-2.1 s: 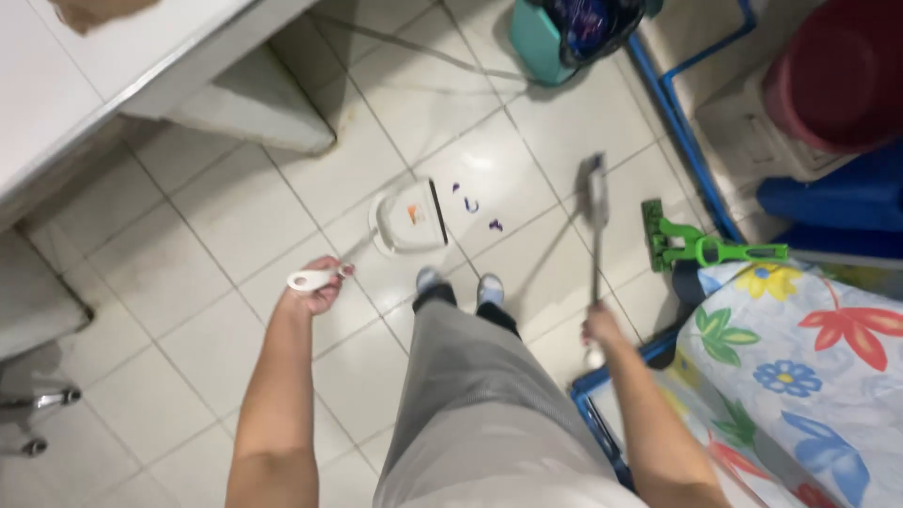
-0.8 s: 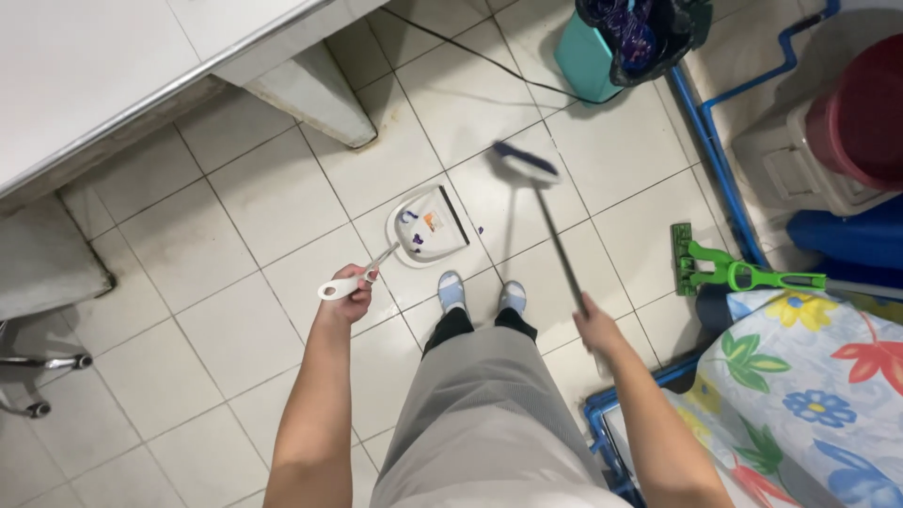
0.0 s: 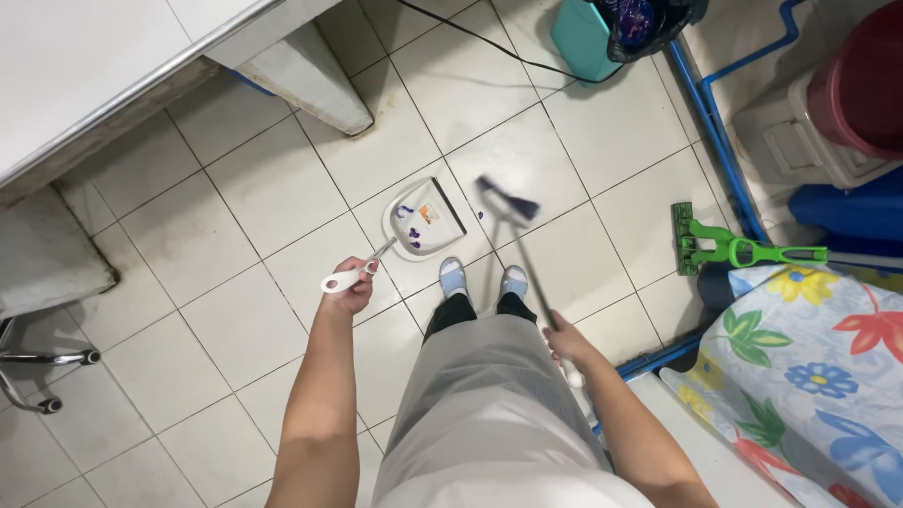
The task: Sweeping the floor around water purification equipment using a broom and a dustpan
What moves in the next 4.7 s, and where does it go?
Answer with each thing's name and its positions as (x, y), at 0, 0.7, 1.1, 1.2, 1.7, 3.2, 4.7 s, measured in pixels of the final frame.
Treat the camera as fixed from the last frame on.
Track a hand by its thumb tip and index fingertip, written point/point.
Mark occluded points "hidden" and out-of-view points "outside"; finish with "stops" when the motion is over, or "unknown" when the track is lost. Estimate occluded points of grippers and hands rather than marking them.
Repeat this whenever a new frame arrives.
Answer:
white long-handled dustpan: (412, 229) (425, 186) (391, 233) (390, 235) (393, 229) (546, 74) outside
broom with purple bristles and metal handle: (529, 268) (621, 245) (578, 235) (523, 257) (515, 268) (718, 282) (782, 75)
left hand: (367, 261)/(373, 259) (342, 266)/(344, 256) (337, 264)/(338, 264) (334, 260)/(338, 260) (335, 269)/(343, 270) (412, 186)/(407, 168) (631, 173)/(633, 104)
right hand: (545, 331)/(548, 313) (623, 337)/(634, 322) (572, 290)/(579, 282) (535, 311)/(540, 297) (558, 364)/(558, 337) (689, 384)/(709, 365) (813, 241)/(808, 203)

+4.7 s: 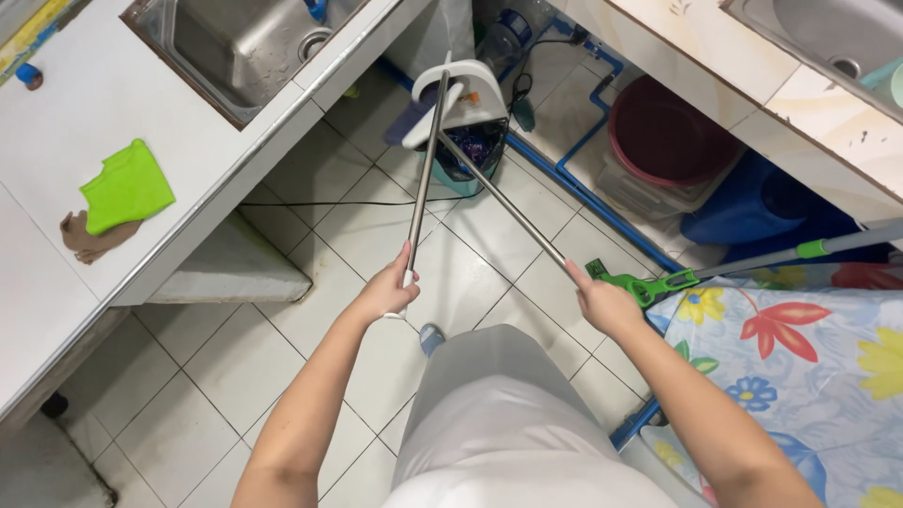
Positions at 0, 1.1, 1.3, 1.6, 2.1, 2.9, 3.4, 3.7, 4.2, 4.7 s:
white long-handled dustpan: (443, 102) (447, 105) (444, 102) (439, 93) (401, 95) (337, 148) (324, 126) (325, 131) (330, 140) (321, 150)
broom with purple bristles and metal handle: (497, 193) (514, 231) (505, 233) (514, 234) (522, 219) (489, 171) (462, 129) (452, 121) (461, 131) (485, 123)
left hand: (413, 293)/(405, 244) (410, 291)/(402, 242) (409, 289)/(401, 239) (404, 289)/(396, 239) (398, 284)/(383, 238) (388, 270)/(365, 250) (381, 265)/(360, 238) (386, 259)/(364, 239) (388, 253)/(367, 241) (349, 259)/(338, 247)
right hand: (582, 296)/(569, 267) (556, 319)/(552, 286) (562, 322)/(557, 290) (551, 313)/(548, 281) (574, 305)/(574, 281) (528, 206)/(536, 201) (482, 134)/(485, 143) (461, 121)/(464, 127) (483, 129)/(487, 135) (551, 142)/(549, 137)

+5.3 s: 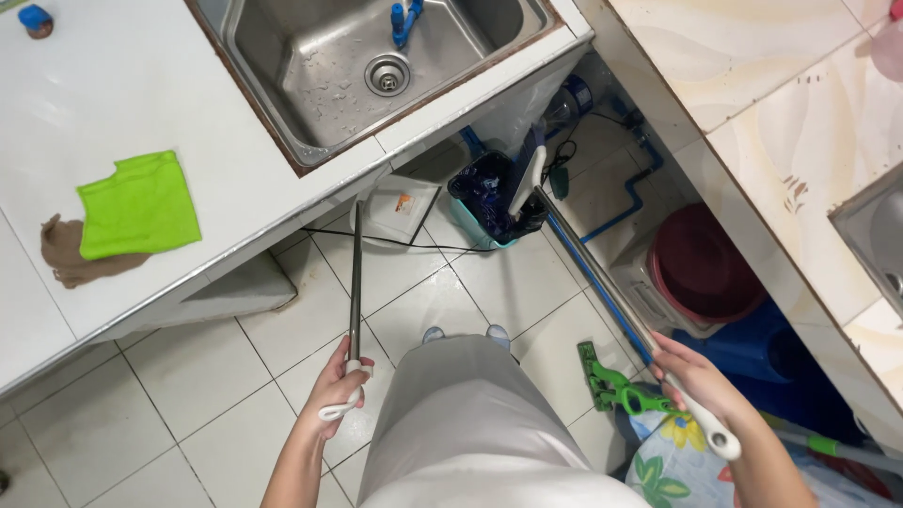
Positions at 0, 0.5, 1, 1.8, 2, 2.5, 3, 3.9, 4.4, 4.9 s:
white long-handled dustpan: (372, 223) (370, 215) (372, 215) (365, 215) (370, 213) (375, 221) (377, 219) (376, 202) (384, 209) (371, 216)
broom with purple bristles and metal handle: (594, 268) (618, 327) (583, 303) (601, 364) (592, 297) (554, 296) (545, 286) (558, 283) (565, 282) (573, 327)
left hand: (368, 372)/(349, 339) (359, 373)/(340, 339) (352, 370)/(335, 336) (343, 379)/(327, 340) (349, 379)/(333, 339) (362, 380)/(344, 343) (351, 381)/(336, 342) (347, 370)/(331, 329) (357, 372)/(339, 332) (350, 375)/(332, 336)
right hand: (656, 357)/(648, 333) (707, 442)/(692, 412) (643, 394)/(639, 398) (691, 493)/(676, 459) (654, 411)/(644, 383) (592, 394)/(594, 365) (580, 360)/(576, 352) unknown

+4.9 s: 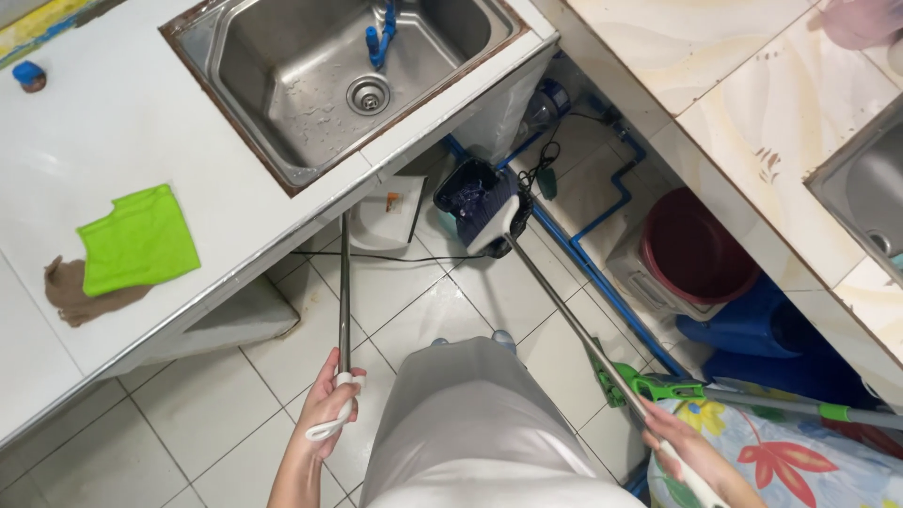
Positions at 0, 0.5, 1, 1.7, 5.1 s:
white long-handled dustpan: (363, 229) (371, 216) (370, 233) (412, 236) (407, 275)
broom with purple bristles and metal handle: (571, 319) (593, 366) (606, 348) (614, 267) (556, 207)
left hand: (354, 385)/(334, 350) (351, 374)/(331, 340) (357, 362)/(333, 339) (410, 377)/(380, 363) (387, 386)/(393, 374)
right hand: (645, 417)/(631, 393) (665, 471)/(657, 448) (632, 401)/(638, 397) (655, 322)/(645, 300) (586, 240)/(584, 234)

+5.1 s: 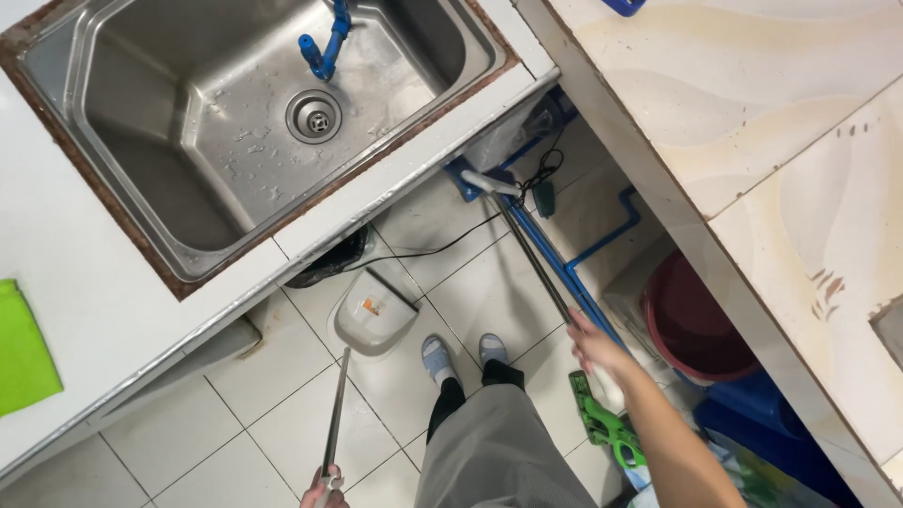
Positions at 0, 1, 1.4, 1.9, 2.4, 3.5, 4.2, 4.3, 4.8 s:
white long-handled dustpan: (360, 332) (357, 331) (362, 325) (359, 338) (358, 330) (428, 325) (491, 336) (490, 335) (483, 327)
broom with purple bristles and metal handle: (540, 274) (571, 325) (543, 312) (516, 280) (539, 350) (575, 378) (642, 446) (625, 429) (613, 442)
left hand: (324, 476)/(333, 462) (324, 452)/(324, 448) (319, 458)/(321, 451) (312, 470)/(313, 464) (306, 450)/(307, 451) (358, 393)/(366, 384) (417, 368)/(422, 364) (416, 370)/(420, 367) (414, 349)/(422, 346)
right hand: (570, 326)/(571, 308) (624, 401)/(621, 371) (591, 385)/(590, 365) (555, 341)/(545, 317) (582, 434)/(581, 407) (576, 448)/(581, 428) (619, 482)/(626, 472) (598, 462)/(606, 455) outside/(614, 501)

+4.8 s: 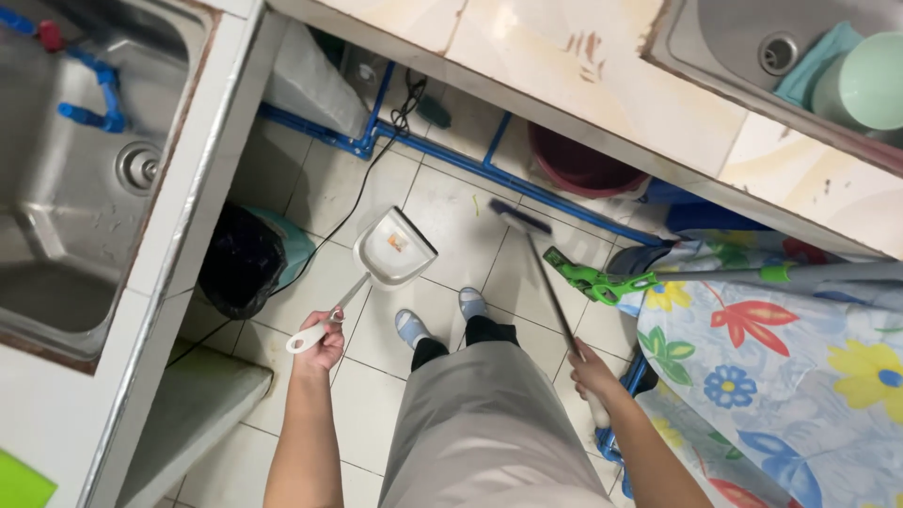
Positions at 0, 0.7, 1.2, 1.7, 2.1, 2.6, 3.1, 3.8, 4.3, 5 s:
white long-handled dustpan: (382, 262) (364, 273) (362, 291) (303, 335) (186, 389) (167, 408) (147, 479) (177, 424) (190, 353) (174, 410)
broom with purple bristles and metal handle: (552, 295) (456, 295) (443, 306) (516, 275) (471, 309) (462, 313) (445, 263) (370, 289) (370, 205) (276, 301)
left hand: (329, 312)/(337, 306) (316, 313)/(320, 310) (319, 331)/(325, 325) outside/(277, 507) outside outside outside (343, 437)/(319, 440) (376, 356)/(338, 364) (349, 379)/(315, 394)
right hand: (570, 355)/(578, 341) (504, 357)/(502, 336) (491, 351)/(494, 337) (552, 332)/(554, 305) (514, 343)/(513, 318) (507, 352)/(506, 325) (497, 293)/(495, 267) (425, 258)/(415, 248) (433, 202)/(418, 182) (384, 279)/(343, 278)

